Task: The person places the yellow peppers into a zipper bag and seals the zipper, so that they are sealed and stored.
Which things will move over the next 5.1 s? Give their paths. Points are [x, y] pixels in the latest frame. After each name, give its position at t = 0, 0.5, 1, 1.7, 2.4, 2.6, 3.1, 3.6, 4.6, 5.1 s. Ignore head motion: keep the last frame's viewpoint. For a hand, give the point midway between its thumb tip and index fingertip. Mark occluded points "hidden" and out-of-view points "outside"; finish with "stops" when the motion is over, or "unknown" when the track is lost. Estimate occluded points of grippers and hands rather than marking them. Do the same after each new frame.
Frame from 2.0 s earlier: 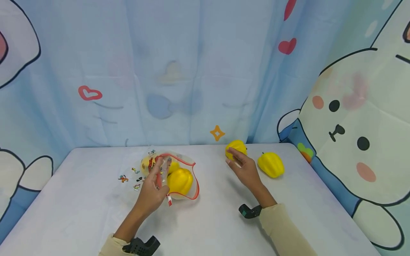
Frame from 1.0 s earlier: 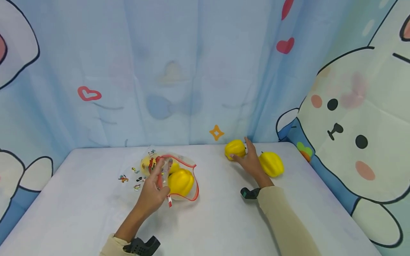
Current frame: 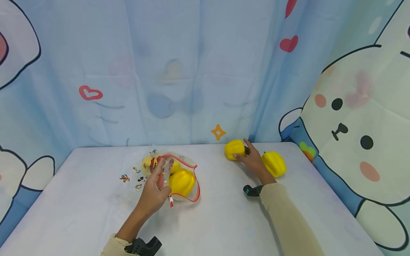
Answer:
clear zipper bag with red seal: [165, 176] [164, 176] [165, 177] [165, 177] [165, 177] [165, 177] [162, 176] [160, 175] [151, 171] [147, 170]
yellow bell pepper: [235, 150] [233, 150] [231, 149] [218, 157] [210, 169] [205, 176] [193, 191] [186, 186] [177, 179] [169, 172]
left hand: [180, 170] [179, 170] [180, 171] [180, 171] [180, 171] [180, 171] [180, 171] [180, 171] [180, 170] [172, 166]
right hand: [250, 145] [247, 146] [245, 145] [232, 154] [225, 164] [220, 170] [209, 184] [204, 180] [192, 175] [186, 170]

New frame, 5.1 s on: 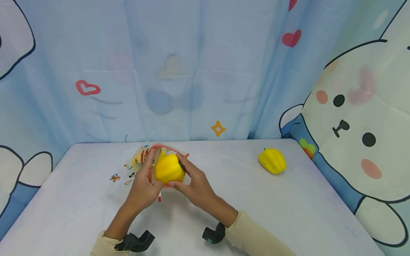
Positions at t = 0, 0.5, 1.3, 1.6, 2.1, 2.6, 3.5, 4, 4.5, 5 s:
yellow bell pepper: [169, 169] [166, 172] [166, 172] [165, 173] stops
right hand: [186, 167] [183, 170] [178, 173] [179, 171] [183, 175] [174, 173] [196, 165] [218, 159] [243, 149] [265, 143]

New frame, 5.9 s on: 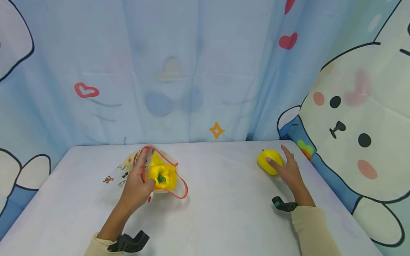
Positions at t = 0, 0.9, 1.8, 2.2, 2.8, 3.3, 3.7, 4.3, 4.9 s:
clear zipper bag with red seal: [149, 173] [148, 173] [148, 174] [148, 174] [149, 174] [149, 174] [147, 173] [143, 172] [140, 172]
yellow bell pepper: [270, 162] [271, 162] [255, 163] [236, 166] [216, 166] [201, 172] [187, 179] [173, 178] [165, 174]
right hand: [285, 150] [284, 156] [268, 156] [250, 159] [230, 161] [216, 166] [202, 172] [189, 173] [180, 172]

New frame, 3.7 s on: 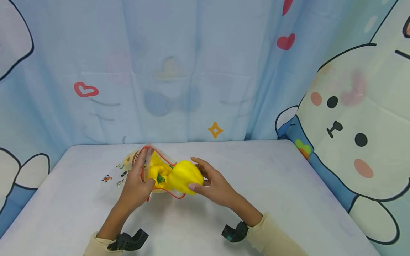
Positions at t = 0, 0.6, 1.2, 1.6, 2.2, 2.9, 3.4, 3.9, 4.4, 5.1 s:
clear zipper bag with red seal: [146, 172] [141, 170] [139, 170] [138, 170] [136, 171] [140, 174] [141, 173] [141, 174] [151, 173] [170, 171]
yellow bell pepper: [186, 177] [172, 176] [164, 173] [161, 174] [159, 174] [157, 173] [157, 173] [158, 173] [166, 173] [182, 170]
left hand: [163, 161] [164, 163] [166, 163] [164, 162] [164, 162] [160, 159] [159, 159] [163, 159] [165, 168] [179, 176]
right hand: [201, 171] [187, 172] [179, 171] [177, 173] [173, 172] [190, 160] [184, 162] [190, 158] [202, 148] [218, 139]

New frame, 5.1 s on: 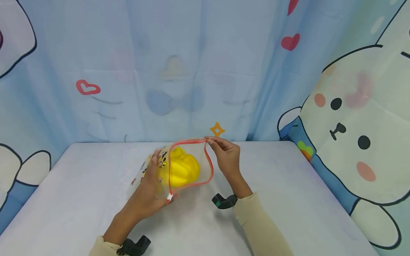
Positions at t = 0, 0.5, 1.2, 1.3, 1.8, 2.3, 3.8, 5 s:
clear zipper bag with red seal: [172, 171] [172, 163] [172, 170] [173, 170] [172, 178] [172, 179] [176, 177] [171, 180]
yellow bell pepper: [183, 169] [184, 165] [185, 173] [185, 174] [182, 180] [168, 189] [165, 200] [166, 193]
left hand: [181, 175] [161, 158] [154, 162] [152, 161] [149, 156] [151, 156] [148, 166] [149, 162]
right hand: [220, 140] [223, 138] [230, 137] stops

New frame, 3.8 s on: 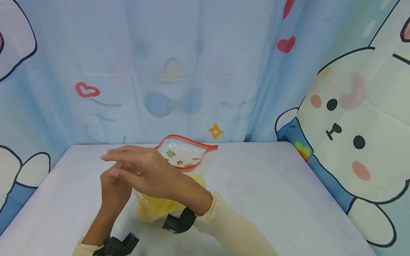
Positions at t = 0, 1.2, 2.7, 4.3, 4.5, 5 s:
yellow bell pepper: [163, 201] [164, 193] [164, 183] [166, 180] [164, 178] [166, 168]
left hand: [147, 167] [148, 163] [142, 152] [160, 170] [166, 173] [168, 171]

